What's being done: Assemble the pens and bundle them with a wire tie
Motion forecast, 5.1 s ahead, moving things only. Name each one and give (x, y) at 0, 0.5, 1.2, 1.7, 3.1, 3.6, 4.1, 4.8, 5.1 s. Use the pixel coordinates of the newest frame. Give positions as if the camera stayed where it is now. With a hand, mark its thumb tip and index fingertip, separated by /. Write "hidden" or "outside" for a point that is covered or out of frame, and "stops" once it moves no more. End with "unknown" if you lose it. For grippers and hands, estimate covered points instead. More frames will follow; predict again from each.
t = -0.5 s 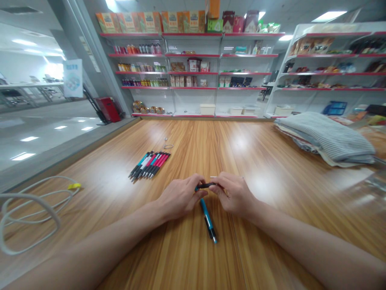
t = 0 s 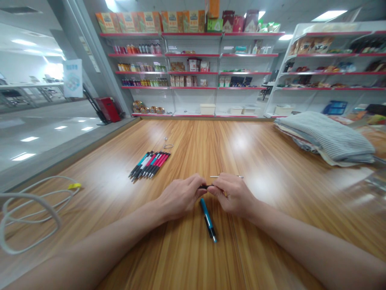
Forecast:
right hand: (211, 189)/(214, 193) (211, 190)/(213, 192) (210, 192)/(213, 194) (212, 191)/(216, 196) (223, 177)/(217, 175) (216, 177)/(216, 178) (214, 183)/(215, 183) (214, 186)/(211, 191) (213, 185)/(214, 193)

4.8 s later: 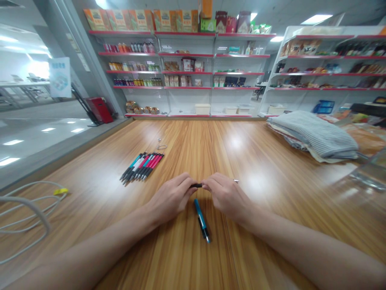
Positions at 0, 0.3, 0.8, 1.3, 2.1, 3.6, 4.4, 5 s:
blue pen with black grip: (194, 185) (194, 185) (194, 185) (176, 168) (162, 160) (159, 163) stops
blue pen with black grip: (202, 222) (202, 222) (202, 222) (202, 222) (202, 222) (202, 184) (201, 180) (198, 184)
thin pen refill: (234, 181) (234, 181) (234, 181) (234, 181) (214, 174) hidden hidden hidden
left hand: (195, 189)/(198, 189) (196, 187)/(199, 188) (197, 189)/(198, 188) (178, 170)/(183, 169) (172, 169)/(171, 171) (197, 188)/(200, 187) (195, 186)/(201, 182) (196, 189)/(200, 186)
right hand: (208, 186)/(205, 191) (207, 185)/(208, 193) (210, 185)/(209, 194) (214, 176)/(217, 185) (219, 176)/(219, 178) (211, 187)/(200, 178) (211, 183)/(207, 181) (208, 187)/(207, 185)

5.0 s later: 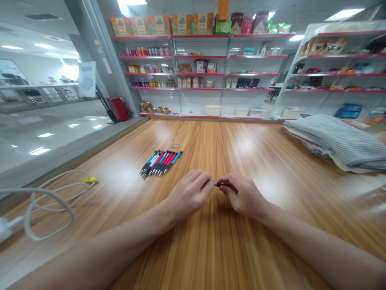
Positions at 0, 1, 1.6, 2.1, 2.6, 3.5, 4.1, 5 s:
bunch of colored pens: (159, 163) (159, 163) (159, 163) (159, 163) (159, 163) (159, 163) (159, 149) (177, 143)
blue pen with black grip: (212, 184) (213, 183) (214, 186) (207, 173) (202, 188) hidden hidden hidden
left hand: (212, 188)/(215, 186) (212, 188)/(212, 186) (211, 189)/(210, 191) (195, 155)/(205, 161) (193, 163)/(191, 177) unknown
right hand: (222, 188)/(220, 186) (221, 187)/(221, 187) (223, 187)/(223, 189) (217, 182)/(216, 192) (210, 199)/(210, 212) (208, 198)/(208, 206) (210, 197)/(212, 207) (210, 179)/(210, 186)

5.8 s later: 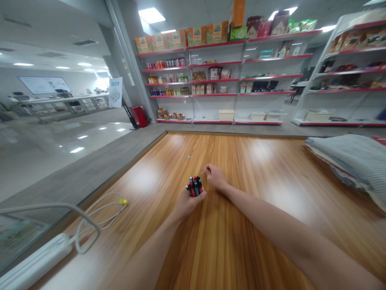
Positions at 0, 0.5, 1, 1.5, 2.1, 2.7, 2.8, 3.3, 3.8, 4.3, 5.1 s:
bunch of colored pens: (194, 188) (229, 194) (243, 205) (244, 206) (248, 211) (251, 213) (248, 211) (261, 210) (279, 215) (273, 211) (249, 209)
silver wire tie: (206, 168) (252, 197) (252, 199) (244, 197) (247, 199) (254, 202) (256, 200) (244, 202) (247, 204) (245, 208) (253, 217)
left hand: (207, 194)/(203, 195) (237, 200)/(232, 203) (243, 214)/(239, 213) (248, 212)/(246, 207) (247, 220)/(246, 215) (252, 219)/(248, 217) (250, 211)/(246, 212) (234, 191)/(229, 189) (232, 191)/(225, 188) (235, 192)/(230, 193) (246, 210)/(235, 207)
right hand: (203, 170)/(203, 169) (253, 197)/(247, 191) (250, 205)/(244, 198) (243, 202)/(238, 203) (248, 205)/(241, 201) (254, 210)/(246, 206) (254, 207)/(248, 205) (242, 210)/(240, 206) (244, 208)/(236, 205) (243, 217)/(241, 204) (250, 226)/(243, 205)

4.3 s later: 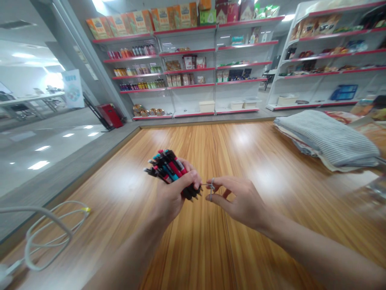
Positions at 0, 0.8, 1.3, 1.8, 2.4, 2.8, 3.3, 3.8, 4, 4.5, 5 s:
bunch of colored pens: (175, 175) (179, 182) (180, 184) (190, 188) (192, 187) (196, 189) (165, 170) (188, 180) (198, 183) (201, 188) (210, 190)
silver wire tie: (210, 188) (215, 195) (211, 188) (214, 187) (213, 184) (217, 188) (219, 171) (226, 170) (228, 170) (233, 170) hidden
left hand: (197, 173)/(192, 175) (204, 189)/(196, 189) (200, 185)/(197, 182) (212, 191)/(212, 189) (211, 190)/(209, 193) (211, 196)/(213, 197) (187, 171)/(185, 167) (204, 178)/(203, 176) (215, 185)/(214, 188) (218, 193)/(213, 194) (219, 201)/(221, 200)
right hand: (210, 198)/(210, 186) (213, 204)/(209, 186) (217, 197)/(213, 194) (218, 187)/(220, 195) (221, 193)/(219, 191) (221, 193)/(224, 199) (256, 172)/(257, 176) (224, 188)/(215, 165) (212, 201)/(201, 186) (223, 170)/(217, 173) (203, 202)/(210, 193)

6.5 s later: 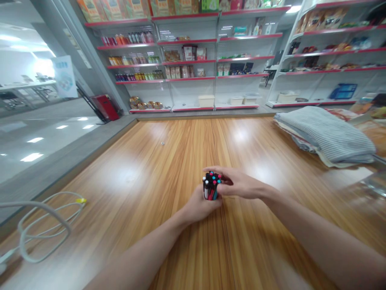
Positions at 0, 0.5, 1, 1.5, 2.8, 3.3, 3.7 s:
bunch of colored pens: (211, 186) (201, 182) (206, 184) (207, 184) (221, 202) (221, 205) (221, 201)
silver wire tie: hidden hidden (203, 184) (207, 185) (207, 197) hidden hidden
left hand: (224, 199)/(222, 195) (212, 184)/(215, 177) (222, 194)/(218, 191) (222, 192)/(218, 192) (220, 210)/(216, 193) (221, 213)/(219, 206) (217, 200)/(216, 200)
right hand: (216, 191)/(204, 176) (219, 176)/(213, 173) (206, 182)/(203, 182) (209, 183)/(209, 183) (223, 211)/(224, 206) (224, 217)/(225, 213) (225, 213)/(229, 211)

